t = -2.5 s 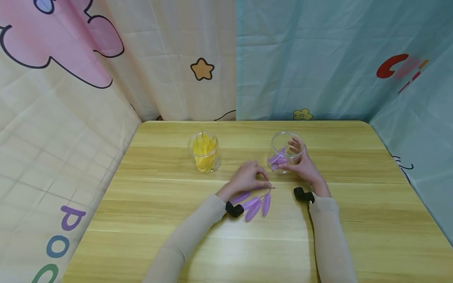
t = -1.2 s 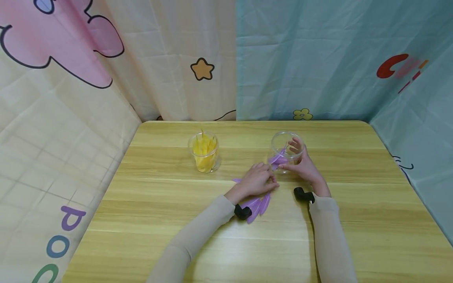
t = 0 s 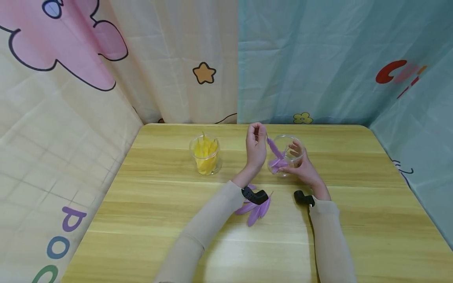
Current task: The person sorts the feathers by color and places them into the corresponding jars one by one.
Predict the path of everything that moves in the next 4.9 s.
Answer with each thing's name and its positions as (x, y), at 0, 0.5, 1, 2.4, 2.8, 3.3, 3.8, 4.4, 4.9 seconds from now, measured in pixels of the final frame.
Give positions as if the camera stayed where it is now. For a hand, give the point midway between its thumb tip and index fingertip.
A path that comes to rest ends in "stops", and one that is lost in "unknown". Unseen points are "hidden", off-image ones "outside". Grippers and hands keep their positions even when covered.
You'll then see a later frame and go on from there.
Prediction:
purple feather: (251, 187) (251, 187) (251, 187) hidden (270, 149) (277, 142) (279, 159) hidden hidden
left hand: (263, 127) (270, 131) (268, 166) (266, 170) (275, 133) (275, 126) (275, 140) (263, 197) (262, 201)

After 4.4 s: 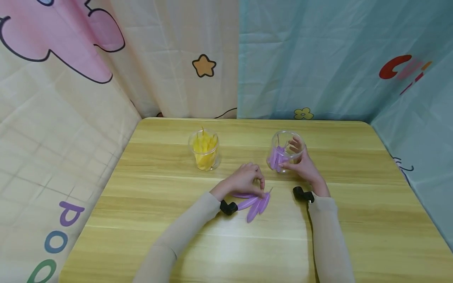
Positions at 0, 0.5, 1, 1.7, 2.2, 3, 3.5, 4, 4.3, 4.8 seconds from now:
purple feather: (243, 195) (245, 194) (246, 193) (268, 156) (278, 139) hidden hidden hidden hidden hidden
left hand: (263, 194) (262, 197) (266, 187) (268, 134) (270, 122) (271, 150) (276, 186) (277, 195) (277, 196) (276, 193)

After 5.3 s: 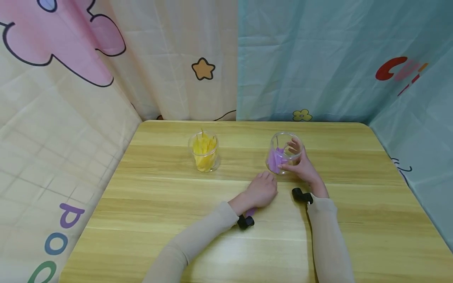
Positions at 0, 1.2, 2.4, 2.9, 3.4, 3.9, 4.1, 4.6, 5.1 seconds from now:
purple feather: (245, 204) (245, 204) (242, 204) hidden hidden hidden (275, 141) (275, 143) (279, 145)
left hand: (274, 189) (272, 133) (258, 194) (258, 194) (262, 179) (276, 135) (278, 123) (278, 121) (281, 130)

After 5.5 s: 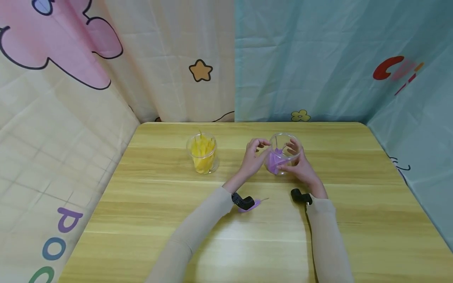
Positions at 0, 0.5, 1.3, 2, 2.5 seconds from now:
purple feather: (249, 206) (249, 206) (256, 189) (262, 173) hidden
left hand: (271, 148) (268, 197) (265, 203) (272, 161) unknown

